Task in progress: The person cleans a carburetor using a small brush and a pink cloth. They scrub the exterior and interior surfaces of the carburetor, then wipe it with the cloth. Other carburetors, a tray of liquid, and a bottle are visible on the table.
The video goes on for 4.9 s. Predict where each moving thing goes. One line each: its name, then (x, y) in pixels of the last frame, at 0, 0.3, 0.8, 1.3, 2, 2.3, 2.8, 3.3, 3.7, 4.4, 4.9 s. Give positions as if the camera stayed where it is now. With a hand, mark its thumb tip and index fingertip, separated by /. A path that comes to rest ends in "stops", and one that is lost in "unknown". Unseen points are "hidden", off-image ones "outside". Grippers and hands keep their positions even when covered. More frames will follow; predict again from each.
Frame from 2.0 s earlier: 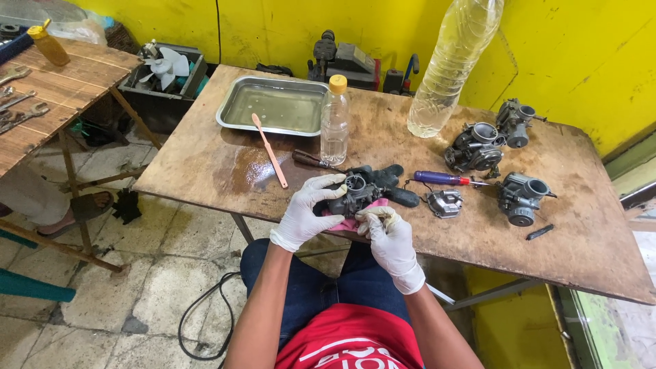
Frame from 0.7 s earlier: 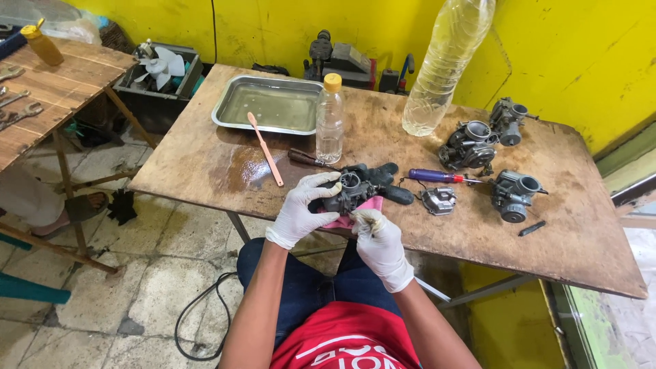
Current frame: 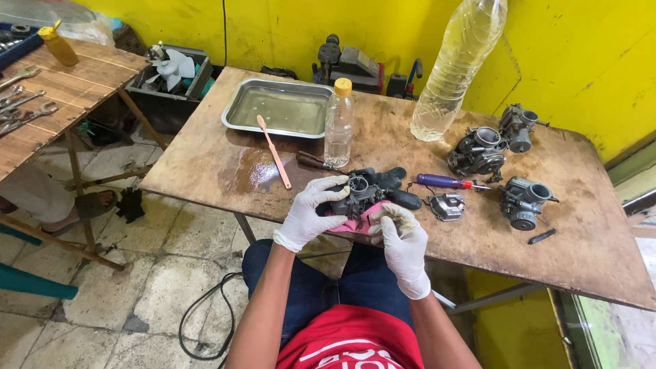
thin metal cleaning tool: hidden hidden (381, 229) (388, 236) (371, 233) (370, 234) (369, 233) (368, 232) (367, 233) (372, 230) (377, 201)
right hand: (384, 219)/(380, 211) (381, 223)/(377, 216) (371, 229)/(371, 221) (382, 231)/(378, 223) (370, 232)/(364, 226) (369, 232)/(363, 226) (370, 231)/(364, 225) (369, 230)/(362, 223) (367, 230)/(360, 223) (368, 227)/(363, 219) (386, 205)/(377, 198)

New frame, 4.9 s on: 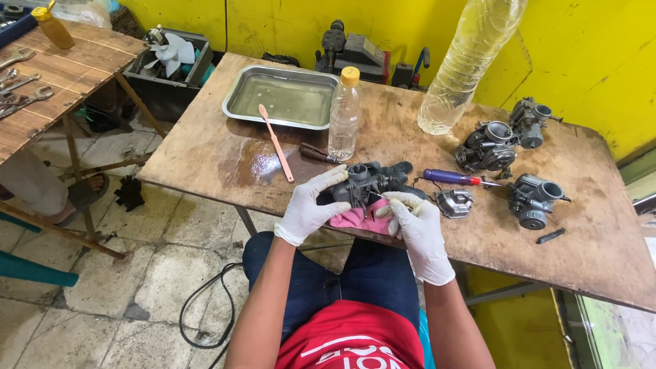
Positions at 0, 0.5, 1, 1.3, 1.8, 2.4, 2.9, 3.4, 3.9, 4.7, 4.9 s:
dark grey carburetor body: (358, 186) (359, 181) (359, 179) (359, 179) (358, 180) (355, 178) (357, 174) (355, 171) (352, 169) stops
left hand: (355, 209)/(349, 175) (351, 198)/(345, 168) (351, 194)/(344, 167) (348, 193)/(343, 167) (346, 192)/(345, 167) (338, 178)/(342, 159) (337, 172)/(343, 156) stops
right hand: (392, 201)/(383, 194) (378, 212)/(371, 205) (378, 200)/(368, 193) (373, 206)/(369, 197) (391, 169)/(383, 159) (382, 180)/(377, 166) (390, 178)/(382, 165) (386, 175)/(381, 167) (361, 172)/(356, 168) (370, 180)/(368, 179) (368, 171)/(361, 166)

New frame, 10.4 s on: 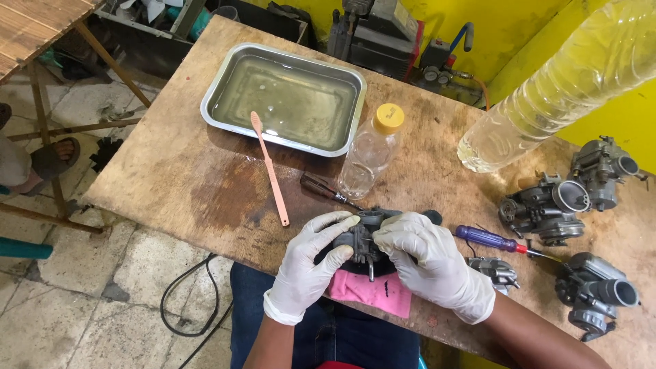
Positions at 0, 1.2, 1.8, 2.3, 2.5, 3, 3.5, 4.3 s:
thin metal cleaning tool: (381, 242) (397, 232) (430, 231) (417, 223) (412, 225) (403, 245) (402, 241) (413, 241)
right hand: (385, 241)/(379, 238) (400, 233)/(394, 228) (418, 231)/(411, 224) (400, 238)/(400, 219) (399, 236)/(401, 218) (382, 249)/(386, 239) (389, 264)/(384, 255) (396, 247)/(390, 238)

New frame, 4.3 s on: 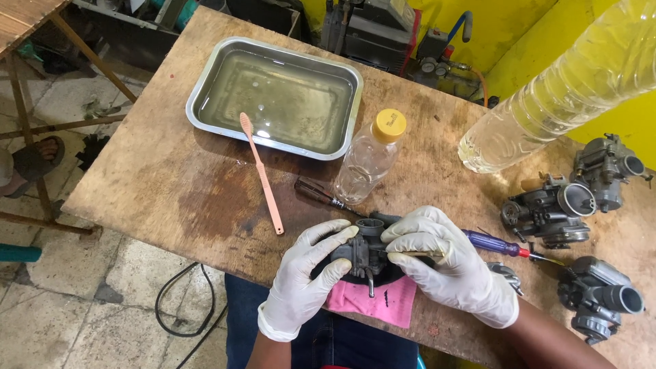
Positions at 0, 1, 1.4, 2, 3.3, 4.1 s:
thin metal cleaning tool: (415, 254) (410, 269) (409, 270) (407, 272) (409, 276) (409, 277)
right hand: (396, 261)/(390, 251) (383, 263)/(383, 257) (381, 261)/(379, 257) (378, 257)/(379, 257) (381, 263)/(381, 263) (380, 263)/(380, 262)

